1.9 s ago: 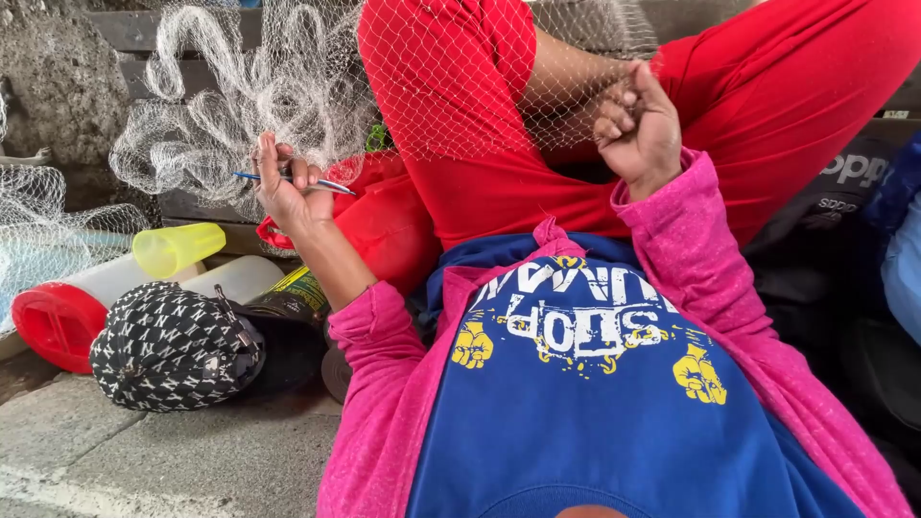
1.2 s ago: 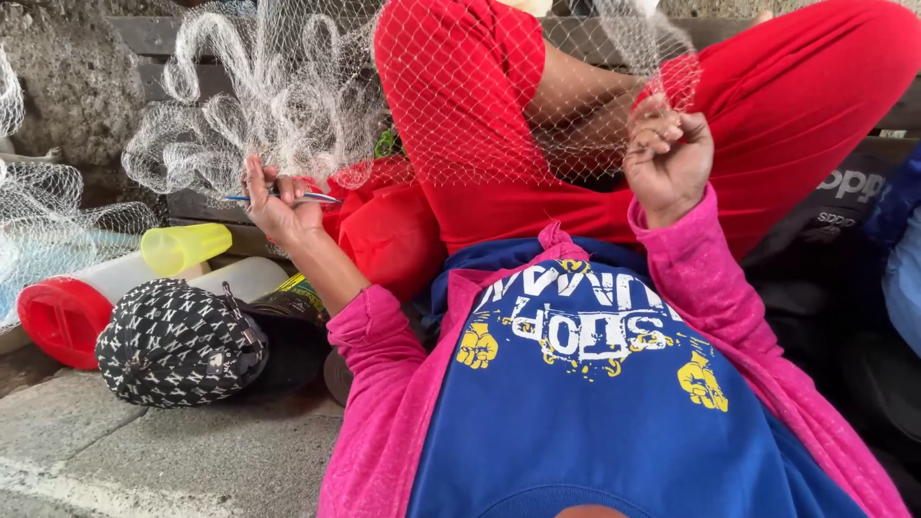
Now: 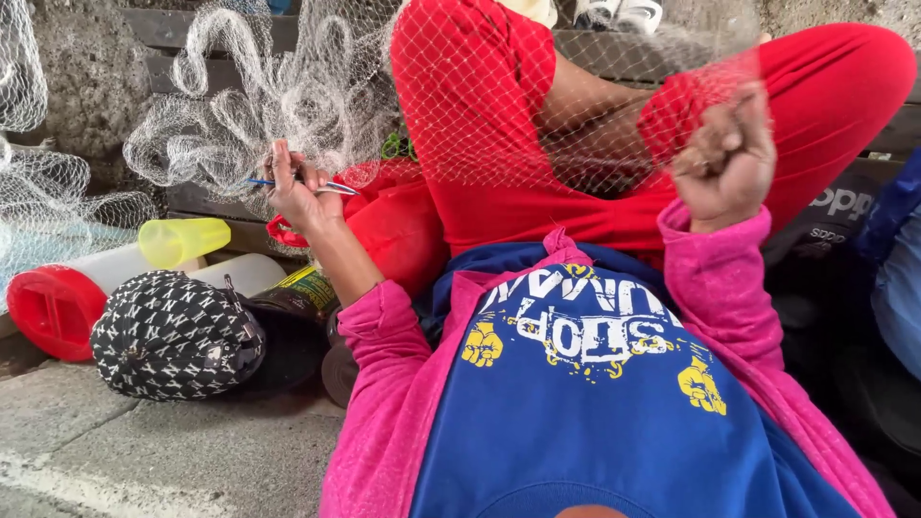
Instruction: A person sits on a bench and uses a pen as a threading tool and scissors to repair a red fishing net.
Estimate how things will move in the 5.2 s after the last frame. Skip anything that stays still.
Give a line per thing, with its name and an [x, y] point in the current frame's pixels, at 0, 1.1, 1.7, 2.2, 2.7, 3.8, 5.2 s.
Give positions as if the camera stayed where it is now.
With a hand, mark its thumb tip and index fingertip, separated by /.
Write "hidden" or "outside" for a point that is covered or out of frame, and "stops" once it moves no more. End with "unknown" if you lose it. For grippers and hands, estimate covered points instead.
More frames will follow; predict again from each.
white mesh fishing net: [453, 108] [450, 77] [489, 80] [510, 73] [530, 73] [486, 89] [461, 82]
blue and silver pen: [305, 186] [209, 140] [337, 112] [360, 117] [521, 172] [370, 174] [316, 187]
left hand: [279, 150]/[281, 148] [158, 101]/[169, 101] [329, 67]/[331, 74] [383, 100]/[393, 123] [543, 146]/[547, 148] [365, 143]/[367, 139] [295, 159]/[300, 155]
right hand: [757, 97]/[750, 94] [728, 98]/[719, 92] [680, 110]/[673, 97] [688, 94]/[671, 80] [668, 96]/[655, 86] [646, 100]/[639, 110] [670, 67]/[678, 55]

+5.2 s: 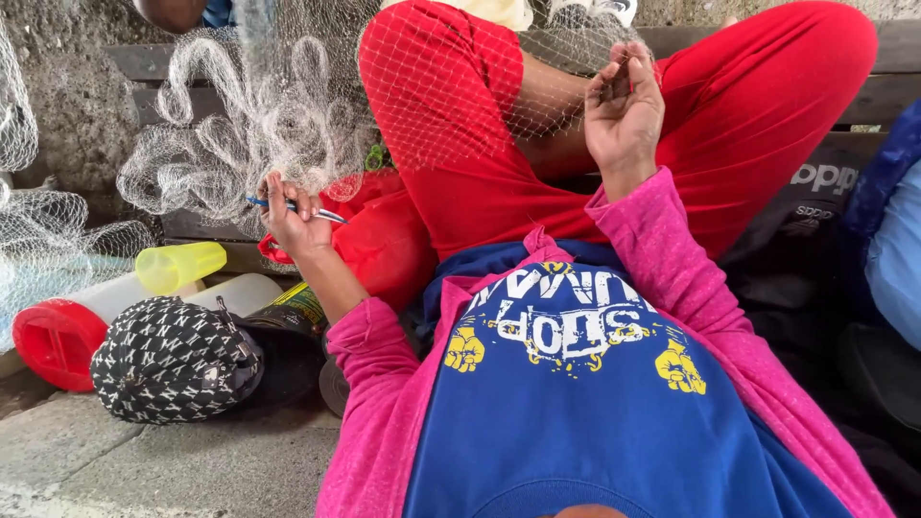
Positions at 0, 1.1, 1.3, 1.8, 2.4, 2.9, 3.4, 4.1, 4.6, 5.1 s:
white mesh fishing net: [424, 94] [430, 91] [424, 92] [399, 98] [430, 91] [450, 91] [463, 95] [482, 81] [453, 86] [444, 98]
blue and silver pen: [295, 207] [280, 211] [275, 210] [236, 193] [259, 159] [290, 131] [322, 130] [483, 178] [330, 196] [312, 199]
left hand: [271, 182]/[276, 177] [248, 187]/[253, 180] [241, 185]/[247, 178] [195, 169]/[202, 164] [217, 127]/[227, 124] [270, 92]/[274, 94] [311, 85]/[322, 79] [502, 148]/[508, 153] [318, 167]/[329, 168] [287, 166]/[294, 164]
right hand: [629, 61]/[635, 49] [724, 57]/[711, 23] [715, 59]/[721, 37] [672, 77]/[601, 96] [692, 77]/[671, 74] [676, 84]/[661, 80] [628, 96]/[611, 95] [623, 84]/[607, 81] [633, 69]/[634, 71] [613, 100]/[612, 103]

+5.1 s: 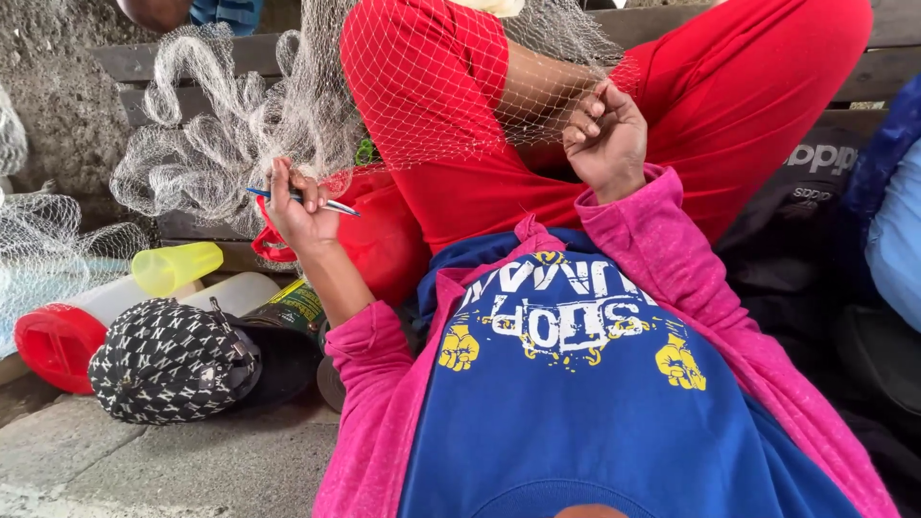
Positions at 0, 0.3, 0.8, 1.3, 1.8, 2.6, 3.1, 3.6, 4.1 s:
white mesh fishing net: [432, 94] [415, 102] [389, 96] [393, 107] [413, 100] [431, 100] [361, 64] [285, 31] [451, 71]
blue and silver pen: [304, 200] [302, 203] [275, 220] [277, 218] [276, 220] [285, 209] [86, 140] outside [269, 91]
left hand: [277, 168]/[284, 165] [274, 174]/[282, 166] [244, 191]/[252, 190] [248, 190]/[254, 191] [252, 191]/[258, 190] [257, 180]/[265, 177] [15, 106]/[17, 89] outside [277, 42]/[277, 52]
right hand: [604, 90]/[604, 93] [572, 104]/[557, 116] [580, 77]/[558, 59] [589, 62]/[568, 55] [664, 78]/[680, 71] [699, 77]/[690, 72] [662, 67]/[656, 66] [573, 79]/[572, 78] [617, 132]/[612, 129]

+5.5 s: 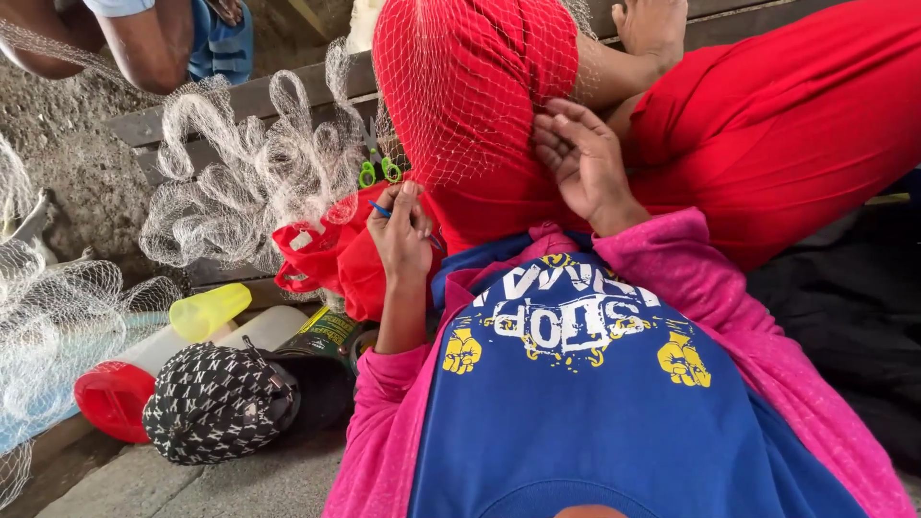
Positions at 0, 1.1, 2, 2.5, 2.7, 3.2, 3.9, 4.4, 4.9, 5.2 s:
white mesh fishing net: [453, 101] [459, 114] [461, 118] [471, 105] [457, 103] [467, 104] [451, 102] [457, 116] [462, 107] [466, 108]
blue and silver pen: [403, 223] [382, 228] [383, 227] [337, 218] [333, 206] [486, 209] [365, 246] [363, 226] [432, 236] [462, 204]
left hand: [409, 185]/[419, 189] [389, 193]/[393, 203] [398, 194]/[402, 198] [344, 183]/[347, 188] [336, 167]/[341, 167] [509, 194]/[517, 170] [380, 222]/[374, 230] [366, 190]/[374, 195] [462, 223]/[473, 208] [500, 191]/[502, 190]
right hand: [559, 117]/[552, 108] [621, 83]/[610, 90] [658, 95]/[651, 116] [660, 96]/[646, 90] [598, 116]/[587, 113] [594, 123]/[582, 120] [611, 46]/[606, 49] [606, 119]/[605, 123] [576, 129]/[571, 133] [558, 125]/[555, 130]

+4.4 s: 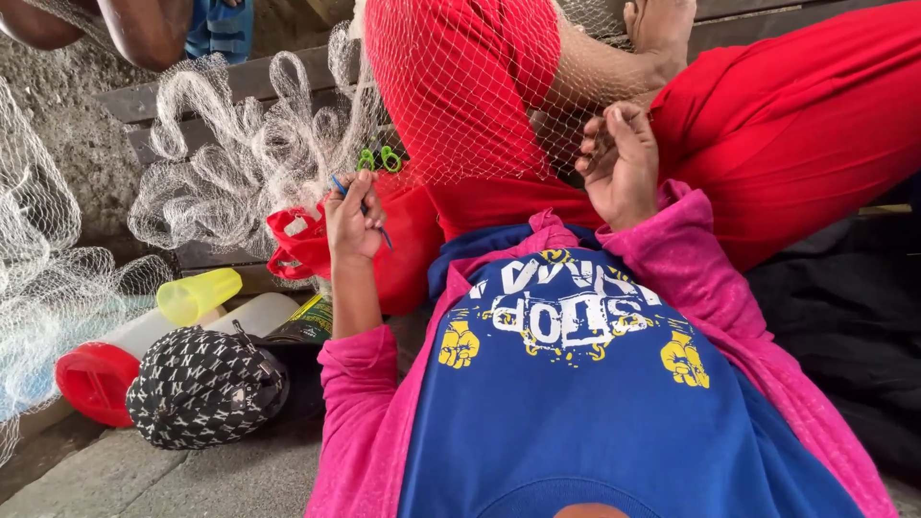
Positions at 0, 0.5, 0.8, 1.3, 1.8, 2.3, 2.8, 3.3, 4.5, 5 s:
white mesh fishing net: [460, 101] [466, 91] [471, 92] [520, 123] [612, 90] [625, 87] [543, 81] [493, 86] [476, 92] [454, 116]
blue and silver pen: [360, 210] [430, 223] [462, 190] [451, 224] [567, 178] [593, 174] [357, 180] [325, 190] [407, 204] [412, 234]
left hand: [364, 174]/[372, 179] [461, 210]/[473, 196] [501, 179]/[504, 179] [492, 226]/[491, 231] [602, 188]/[597, 200] [628, 184]/[615, 198] [372, 144]/[376, 152] [326, 149]/[335, 152] [446, 194]/[456, 191] [442, 240]/[447, 241]
right hand: [612, 110]/[610, 115] [582, 119]/[576, 123] [563, 114]/[559, 120] [839, 22]/outside outside outside [758, 104]/[823, 60] [646, 128]/[674, 93] [534, 157]/[545, 105] [578, 84]/[526, 71]

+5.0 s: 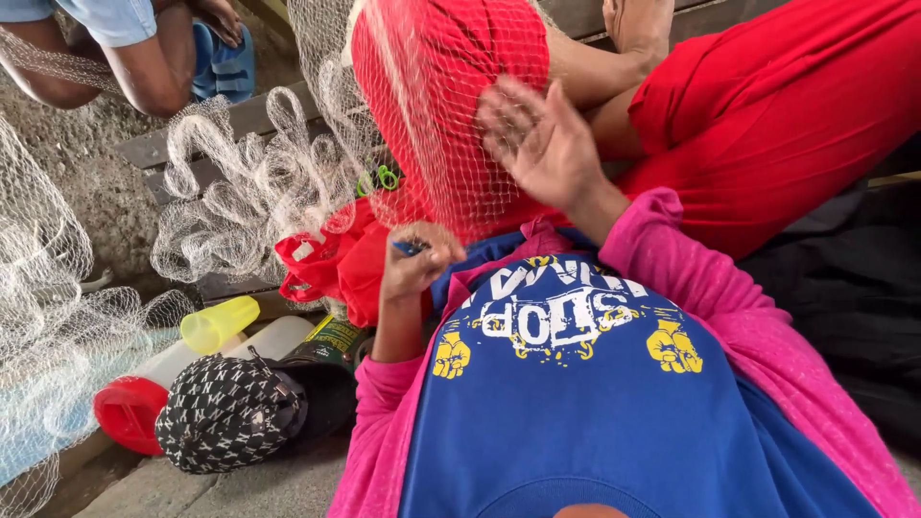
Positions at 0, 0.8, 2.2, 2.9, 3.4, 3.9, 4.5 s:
white mesh fishing net: [439, 129] [432, 120] [444, 106] [469, 112] [468, 105] stops
blue and silver pen: [409, 248] [332, 207] [375, 178] [366, 176] [363, 181] [378, 176] [374, 228]
green-handled scissors: [376, 173] [376, 173] [376, 173] [376, 173] [376, 173] [366, 168] [344, 201]
left hand: [439, 250]/[444, 251] [316, 182]/[322, 183] [353, 126]/[370, 134] [358, 137]/[368, 136] [391, 184]/[374, 184] [375, 181]/[368, 173] [359, 192]/[371, 163]
right hand: [557, 85]/[506, 78] [579, 95]/[579, 94] [543, 95]/[540, 96] [554, 121]/[551, 122] [562, 121]/[564, 123] [573, 99]/[580, 103] [556, 117]/[559, 110]

